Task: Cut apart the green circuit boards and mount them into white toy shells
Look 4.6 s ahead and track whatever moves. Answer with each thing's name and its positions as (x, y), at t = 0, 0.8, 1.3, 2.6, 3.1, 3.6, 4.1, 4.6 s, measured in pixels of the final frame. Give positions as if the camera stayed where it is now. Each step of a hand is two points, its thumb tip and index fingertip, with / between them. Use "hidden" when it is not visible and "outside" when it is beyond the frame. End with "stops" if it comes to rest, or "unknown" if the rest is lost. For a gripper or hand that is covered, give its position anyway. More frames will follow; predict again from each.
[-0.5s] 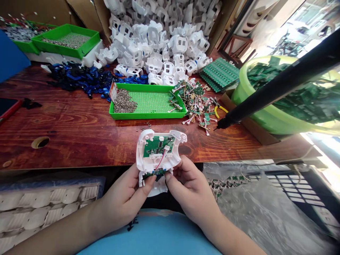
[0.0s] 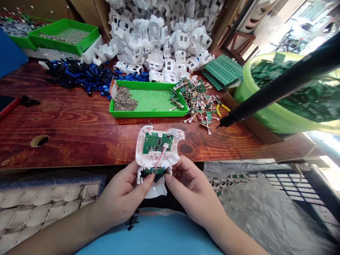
white toy shell with green circuit boards: (157, 162) (155, 161) (157, 161) (155, 157) (151, 142) (156, 138) stops
black electric screwdriver: (288, 78) (288, 78) (288, 78) (288, 78) (311, 59) (217, 8) (180, 31) (178, 34)
left hand: (154, 174)/(157, 153) (153, 174)/(156, 153) (155, 174)/(159, 155) (155, 166)/(160, 157) (158, 147)/(155, 136) (161, 139)/(159, 135) (159, 138)/(159, 135) (159, 136)/(160, 133)
right hand: (167, 176)/(165, 172) (163, 176)/(161, 169) (161, 174)/(163, 168) (192, 156)/(191, 146) (257, 88)/(274, 75) (191, 40)/(191, 41) (157, 52)/(162, 57) (154, 57)/(159, 61)

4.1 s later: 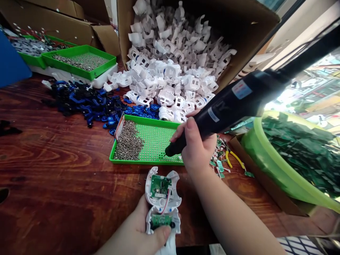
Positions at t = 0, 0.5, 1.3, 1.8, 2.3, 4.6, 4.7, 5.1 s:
white toy shell with green circuit boards: (163, 208) (163, 209) (160, 211) (159, 212) (159, 214) (152, 207) stops
left hand: (172, 221)/(166, 195) (173, 220)/(167, 192) (174, 224)/(168, 202) (173, 225)/(164, 199) (173, 228)/(167, 205) (167, 230)/(165, 198) (166, 229)/(165, 195) (163, 227)/(162, 189)
right hand: (189, 119)/(189, 118) (182, 121)/(186, 122) (260, 156)/(242, 148) (250, 167)/(240, 153) (230, 172)/(225, 159) unknown

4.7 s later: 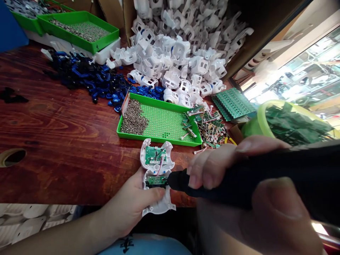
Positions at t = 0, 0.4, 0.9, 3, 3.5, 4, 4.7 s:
black electric screwdriver: hidden hidden (290, 136) hidden hidden hidden (246, 212)

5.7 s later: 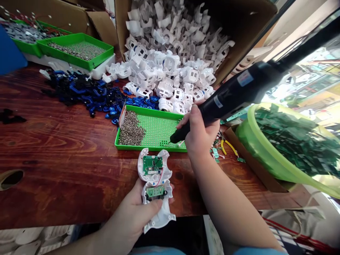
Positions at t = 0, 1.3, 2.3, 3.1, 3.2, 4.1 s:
white toy shell with green circuit boards: (156, 185) (163, 189) (163, 189) (161, 187) stops
black electric screwdriver: (226, 99) (230, 139) (248, 135) (228, 100) (233, 101) (232, 97)
left hand: (166, 195)/(162, 176) (173, 198)/(170, 177) (173, 200)/(171, 179) (170, 203)/(170, 176) stops

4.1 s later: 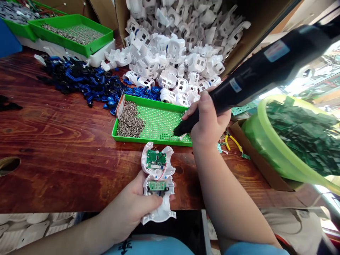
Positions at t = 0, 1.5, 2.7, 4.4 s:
black electric screwdriver: (245, 81) hidden (282, 140) hidden
left hand: (167, 198)/(167, 171) (171, 188)/(166, 155) (165, 199)/(165, 169) (166, 199)/(162, 164)

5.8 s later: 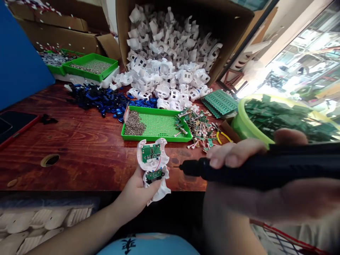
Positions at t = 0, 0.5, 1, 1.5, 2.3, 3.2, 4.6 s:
white toy shell with green circuit boards: (154, 169) (170, 195) (178, 205) (182, 210) (187, 218) (187, 211) (192, 230)
black electric screwdriver: (266, 169) (336, 145) (329, 132) stops
left hand: (165, 177)/(161, 162) (176, 208)/(175, 187) (180, 222)/(177, 181) (180, 225)/(183, 189) (180, 236)/(191, 204) (174, 229)/(188, 206) (173, 237)/(194, 214)

